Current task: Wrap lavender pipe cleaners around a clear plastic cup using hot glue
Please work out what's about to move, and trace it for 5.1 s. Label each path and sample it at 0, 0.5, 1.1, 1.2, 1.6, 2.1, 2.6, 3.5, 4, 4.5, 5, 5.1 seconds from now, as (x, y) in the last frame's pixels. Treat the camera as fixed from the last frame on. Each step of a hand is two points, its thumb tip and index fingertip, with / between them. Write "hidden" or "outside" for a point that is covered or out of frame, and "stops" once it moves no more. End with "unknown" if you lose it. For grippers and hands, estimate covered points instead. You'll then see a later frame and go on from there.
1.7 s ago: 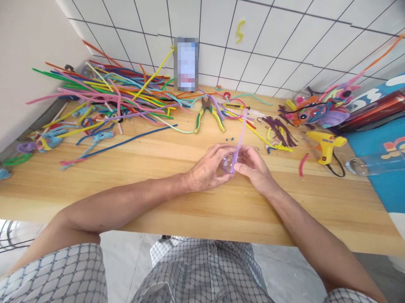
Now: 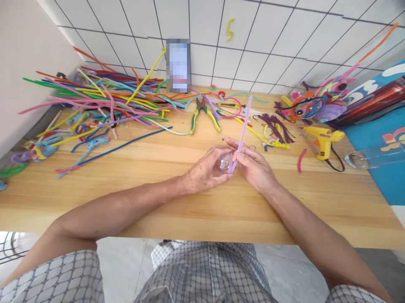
clear plastic cup: (227, 162) (227, 165) (227, 167) (227, 167) (224, 161) (224, 158) (224, 158) (221, 155) (221, 153) (222, 156) stops
lavender pipe cleaner: (240, 145) (241, 146) (233, 149) (234, 148) (238, 140) (231, 141) (227, 142) (227, 141) (227, 141) (228, 145) stops
left hand: (230, 176)/(236, 152) (230, 177)/(237, 154) (229, 178)/(239, 153) (229, 177)/(239, 154) (228, 173)/(233, 150) (229, 171)/(229, 145) (230, 171)/(232, 141) (227, 166)/(227, 142) (226, 163)/(226, 143) (227, 168)/(229, 144) (227, 172)/(230, 144) (226, 172)/(229, 143)
right hand: (235, 154)/(232, 161) (232, 156)/(233, 154) (230, 155)/(233, 144) (231, 155)/(236, 140) (236, 162)/(236, 149) (230, 165)/(224, 151) (232, 164)/(226, 148) (225, 166)/(223, 147) (224, 167)/(223, 148) (226, 167)/(226, 147) (223, 166)/(226, 146) (222, 166)/(225, 146)

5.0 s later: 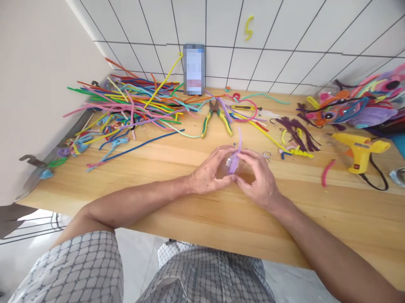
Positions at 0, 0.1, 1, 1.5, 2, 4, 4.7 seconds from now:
lavender pipe cleaner: (238, 153) (238, 153) (238, 153) (237, 153) (238, 153) (246, 142) (250, 138)
yellow hot glue gun: (361, 149) (361, 149) (361, 149) (361, 149) (361, 149) (361, 149) (381, 116)
left hand: (236, 179)/(240, 151) (235, 180)/(240, 150) (234, 175)/(241, 149) (232, 170)/(240, 150) (235, 176)/(241, 148) (234, 168)/(236, 147) (235, 169)/(238, 146)
right hand: (233, 173)/(236, 153) (232, 173)/(236, 153) (234, 173)/(235, 151) (232, 173)/(234, 152) (236, 173)/(235, 151) (303, 178)/(297, 182) (345, 128)/(353, 131)

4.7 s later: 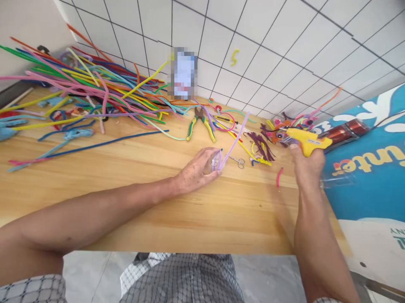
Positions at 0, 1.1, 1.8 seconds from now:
yellow hot glue gun: (308, 141) (255, 163) (257, 164)
right hand: (290, 146)/(293, 148) (242, 168)/(244, 168) (242, 169)/(245, 167)

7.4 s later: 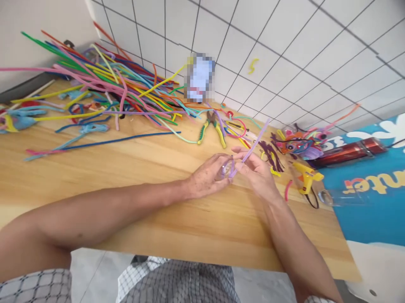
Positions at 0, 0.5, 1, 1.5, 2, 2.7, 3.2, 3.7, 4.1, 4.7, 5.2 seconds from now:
lavender pipe cleaner: (247, 155) (241, 157) stops

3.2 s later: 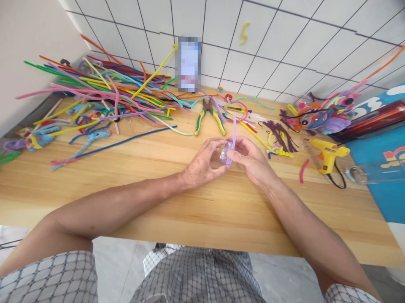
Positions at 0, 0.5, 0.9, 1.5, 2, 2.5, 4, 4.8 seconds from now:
lavender pipe cleaner: (233, 144) (233, 144) (234, 144) (235, 144) (236, 144) (235, 144) (225, 138) (227, 142)
left hand: (228, 166)/(231, 144) (229, 168)/(232, 144) (229, 169)/(232, 145) (228, 169)/(233, 146) (229, 168)/(233, 143) (230, 167)/(234, 145) (228, 158)/(223, 140) (230, 161)/(225, 143)
right hand: (225, 152)/(228, 142) (226, 150)/(228, 142) (229, 148)/(228, 142) (230, 148)/(231, 146) (230, 148)/(232, 146) (229, 149)/(231, 147) (228, 155)/(233, 138) (224, 167)/(230, 142)

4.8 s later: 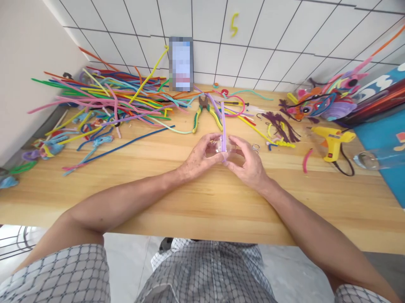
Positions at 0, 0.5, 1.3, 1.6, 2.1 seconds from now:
left hand: (228, 155)/(222, 138) (228, 158)/(223, 137) (228, 164)/(226, 133) (225, 158)/(225, 134) (215, 148)/(219, 133)

